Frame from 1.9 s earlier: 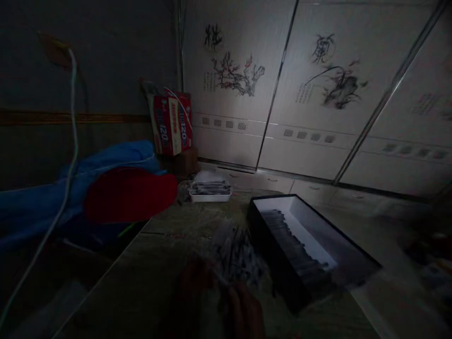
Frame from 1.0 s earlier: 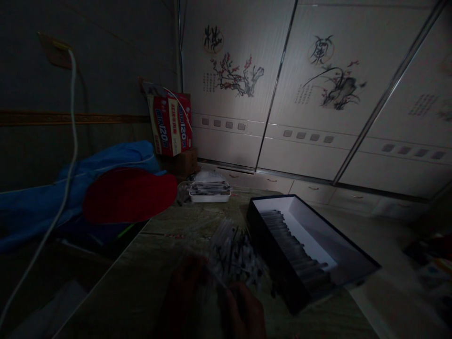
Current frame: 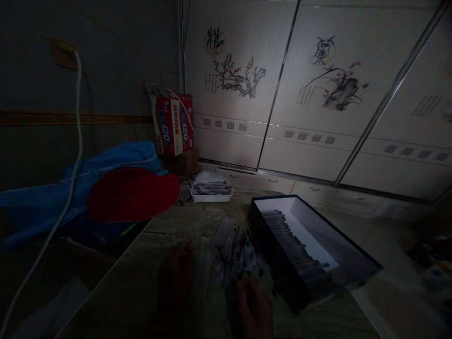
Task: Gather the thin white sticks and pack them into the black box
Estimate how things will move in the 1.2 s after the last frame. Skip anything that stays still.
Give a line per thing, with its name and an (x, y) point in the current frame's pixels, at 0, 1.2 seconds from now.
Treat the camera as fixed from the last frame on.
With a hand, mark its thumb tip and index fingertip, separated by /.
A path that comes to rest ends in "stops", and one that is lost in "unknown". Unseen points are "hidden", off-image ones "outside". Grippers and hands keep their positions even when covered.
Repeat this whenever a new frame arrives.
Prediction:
left hand: (194, 249)/(194, 243) (200, 256)/(201, 260)
right hand: (238, 282)/(235, 296) (241, 279)/(234, 283)

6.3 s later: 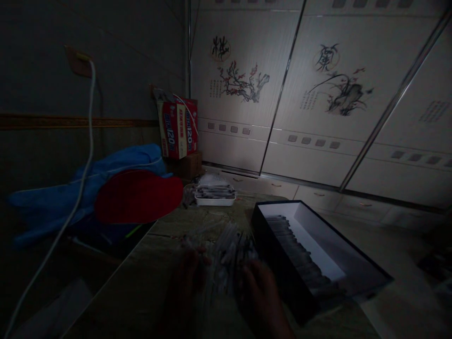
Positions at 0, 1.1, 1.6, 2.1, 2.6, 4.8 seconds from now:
thin translucent white stick: (196, 252) (219, 271) (223, 274) (220, 272) (222, 273) (220, 277)
left hand: (197, 251)/(204, 253) (216, 261)/(220, 269) (215, 261)/(219, 271) (215, 260)/(218, 270) (218, 261)/(221, 273) unknown

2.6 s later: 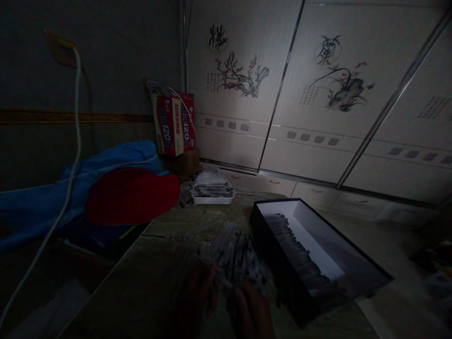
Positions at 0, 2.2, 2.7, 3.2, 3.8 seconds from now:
right hand: (235, 294)/(230, 299) (231, 290)/(228, 300) (240, 285)/(239, 295) unknown

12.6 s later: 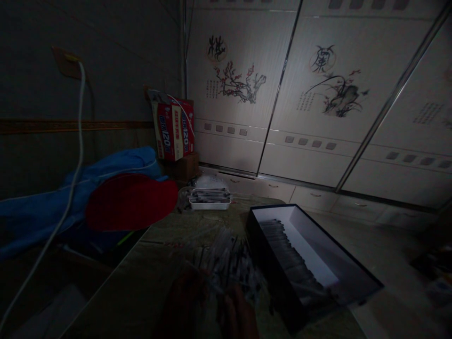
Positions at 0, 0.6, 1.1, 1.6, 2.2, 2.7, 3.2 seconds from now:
left hand: (205, 273)/(205, 285) (186, 264)/(188, 268) (188, 259)/(186, 256) (188, 263)/(193, 261) (187, 274)/(187, 267) stops

